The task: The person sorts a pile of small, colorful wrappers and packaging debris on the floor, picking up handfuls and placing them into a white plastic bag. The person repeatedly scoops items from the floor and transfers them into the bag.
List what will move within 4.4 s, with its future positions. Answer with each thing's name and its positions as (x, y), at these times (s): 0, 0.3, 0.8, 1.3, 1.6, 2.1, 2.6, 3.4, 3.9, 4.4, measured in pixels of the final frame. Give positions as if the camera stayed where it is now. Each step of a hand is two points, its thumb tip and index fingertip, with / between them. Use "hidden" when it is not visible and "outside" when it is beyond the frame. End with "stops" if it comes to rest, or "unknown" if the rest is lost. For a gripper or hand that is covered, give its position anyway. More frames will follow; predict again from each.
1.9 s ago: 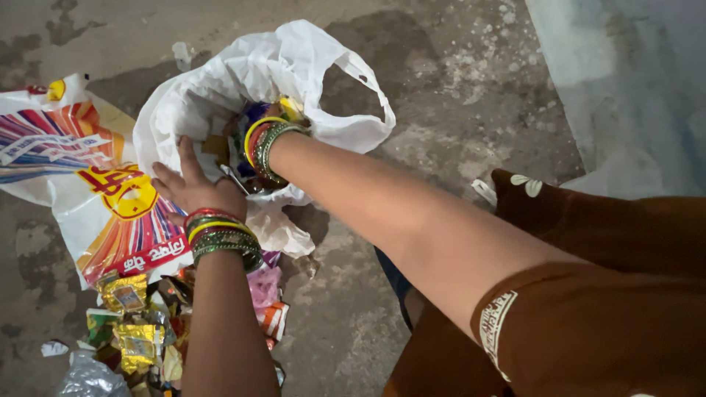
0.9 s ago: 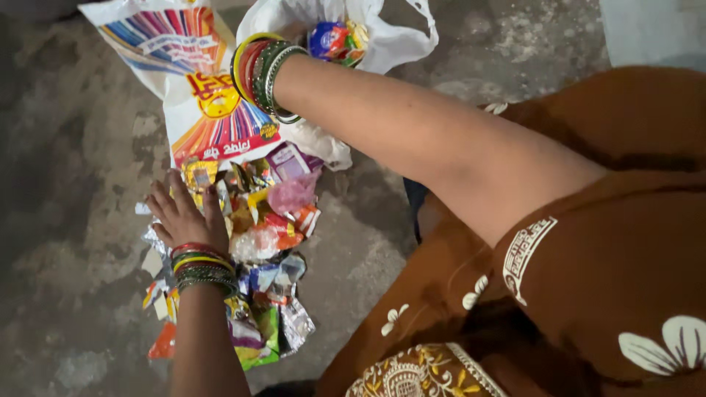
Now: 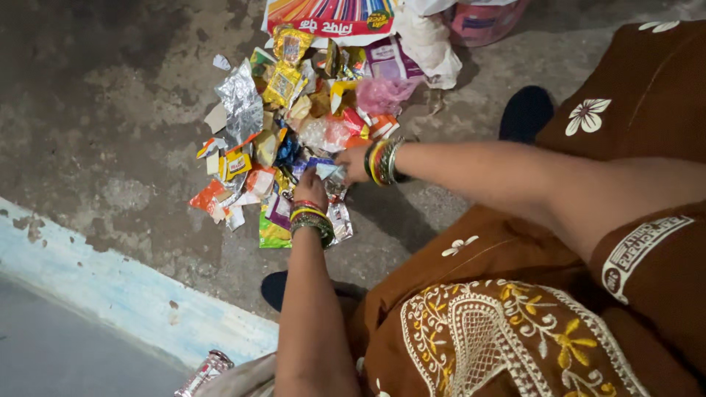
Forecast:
red and black foil wrapper: (335, 187) (335, 187) (324, 187) (338, 167) (341, 129) (372, 38) outside outside outside outside
left hand: (315, 175)/(314, 168) (334, 201)/(329, 193) (336, 199)/(334, 197) (325, 167)/(319, 160) (339, 137)/(324, 118) (364, 52)/(345, 24) (467, 28)/outside (493, 43)/outside (471, 62)/outside (407, 60)/outside
right hand: (346, 185)/(335, 166) (355, 207)/(346, 196) (367, 212)/(345, 197) (352, 157)/(346, 152) (354, 128)/(344, 119) (388, 27)/(381, 19) outside outside outside (391, 6)/outside

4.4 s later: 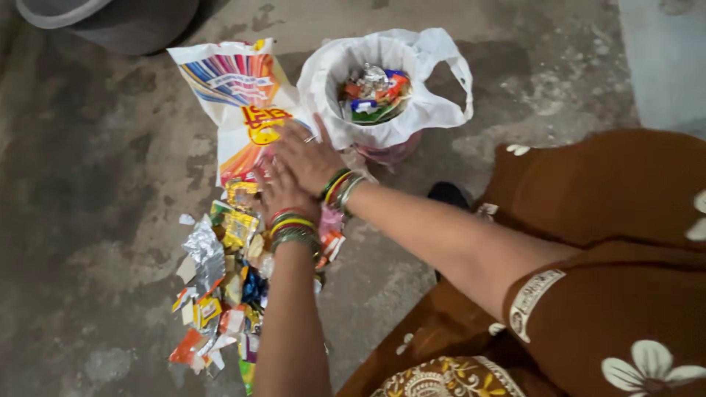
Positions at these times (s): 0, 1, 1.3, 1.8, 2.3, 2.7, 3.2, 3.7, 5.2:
blue and white wrapper: (290, 275) (290, 275) (290, 275) (290, 275) (283, 282) (279, 263) (228, 203) (247, 122) (349, 55)
left hand: (311, 189)/(276, 153) (296, 263)/(264, 236) (327, 284)/(295, 260) (318, 288)/(296, 272) (318, 288)/(299, 272) (303, 267)/(294, 265) (245, 200)/(244, 206) (270, 136)/(260, 132) (298, 113)/(269, 83)
right hand: (285, 160)/(278, 145) (278, 248)/(273, 236) (306, 269)/(303, 258) (316, 288)/(310, 276) (327, 284)/(323, 275) (305, 266)/(296, 253) (254, 202)/(238, 184) (276, 129)/(274, 120) (299, 80)/(294, 57)

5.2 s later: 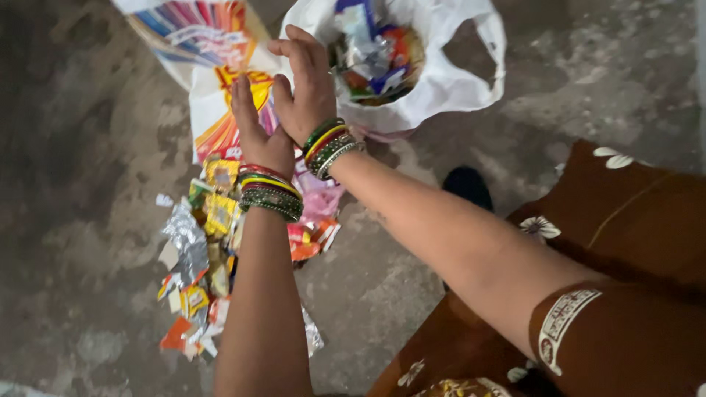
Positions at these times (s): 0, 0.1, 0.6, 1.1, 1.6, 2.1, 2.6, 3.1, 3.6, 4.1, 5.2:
crumpled pink plastic bag: (319, 198) (319, 198) (280, 209) (271, 215) (207, 192) (182, 152) (205, 66) (296, 1) (328, 17) (334, 35) (339, 30)
left hand: (285, 116)/(244, 80) (277, 130)/(232, 95) (302, 224)/(280, 197) (287, 227)/(248, 205) (226, 214)/(160, 201) (214, 182)/(147, 169) (245, 115)/(171, 81) (306, 88)/(264, 31) (360, 95)/(323, 57) (359, 97)/(326, 56) (382, 124)/(331, 57)
right hand: (284, 78)/(275, 48) (269, 100)/(256, 71) (289, 216)/(286, 196) (270, 211)/(267, 187) (229, 191)/(229, 168) (211, 157)/(214, 131) (230, 75)/(239, 53) (323, 10)/outside (338, 65)/(330, 36) (336, 60)/(334, 36) (341, 39)/(345, 25)

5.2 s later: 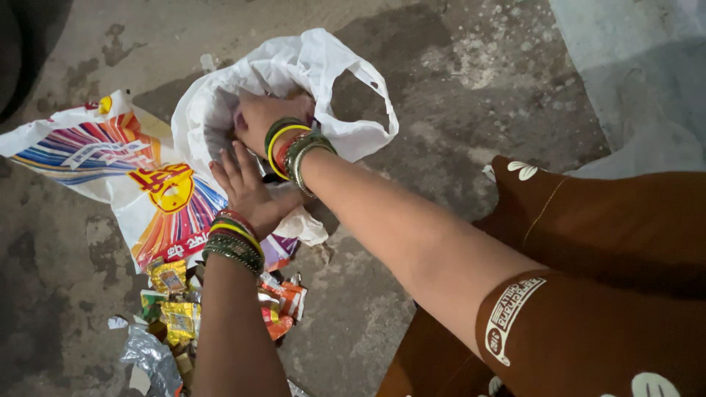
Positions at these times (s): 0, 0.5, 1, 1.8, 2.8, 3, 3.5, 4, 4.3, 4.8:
crumpled pink plastic bag: (239, 119) (256, 130) (245, 121) (263, 125) (274, 134) stops
left hand: (309, 196)/(240, 142) (307, 206)/(241, 144) (297, 187)/(228, 126) (315, 197)/(243, 134) (261, 268)/(147, 230) (272, 321)/(156, 292) (281, 389)/(180, 368) outside outside outside
right hand: (245, 126)/(246, 110) (248, 155)/(250, 149) (262, 176)/(250, 127) (274, 174)/(252, 129) (230, 279)/(146, 214) (240, 329)/(161, 280) (255, 391)/(187, 350) outside/(219, 388) outside outside

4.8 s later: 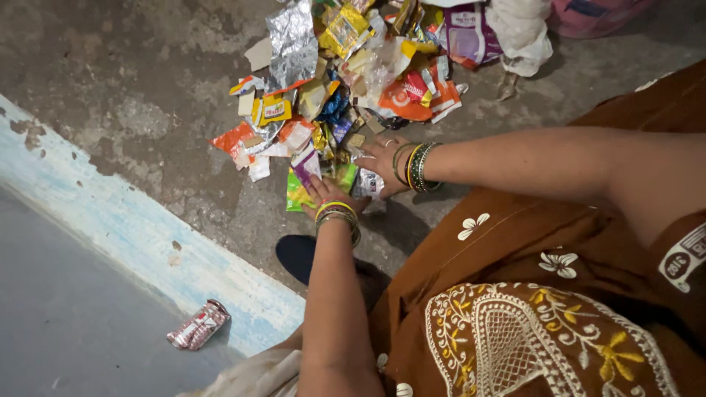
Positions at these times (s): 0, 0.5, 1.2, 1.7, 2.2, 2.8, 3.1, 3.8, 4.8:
purple and white wrapper: (308, 168) (356, 96) outside outside outside outside outside stops
green chips packet: (309, 190) (309, 190) (309, 190) hidden hidden hidden hidden hidden (291, 196)
left hand: (375, 196)/(321, 173) (372, 127)/(354, 103) (419, 23)/outside outside outside outside outside (362, 105)/(334, 70) (330, 213)/(305, 192)
right hand: (381, 195)/(358, 159) (358, 102)/(371, 85) (436, 6)/outside outside outside outside outside (387, 112)/(373, 79) (343, 180)/(330, 159)

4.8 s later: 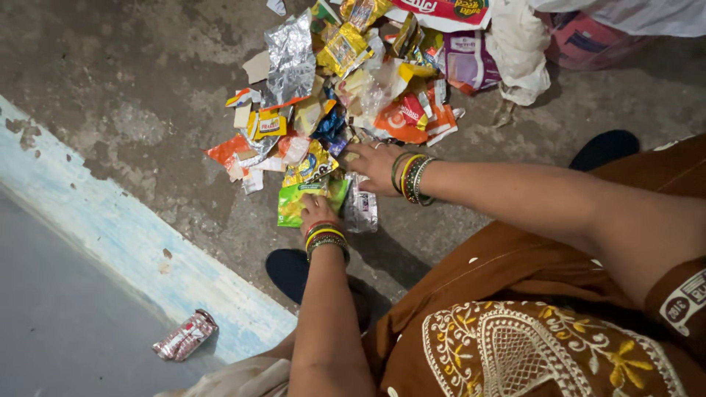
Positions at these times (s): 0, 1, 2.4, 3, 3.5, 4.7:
green chips packet: (308, 202) (330, 116) outside outside outside hidden
left hand: (344, 219)/(319, 197) (295, 150)/(302, 138) outside (592, 26)/outside (642, 18)/outside (422, 119)/(389, 65)
right hand: (363, 189)/(351, 167) (360, 122)/(370, 130) outside outside (583, 9)/outside (420, 109)/(425, 49)

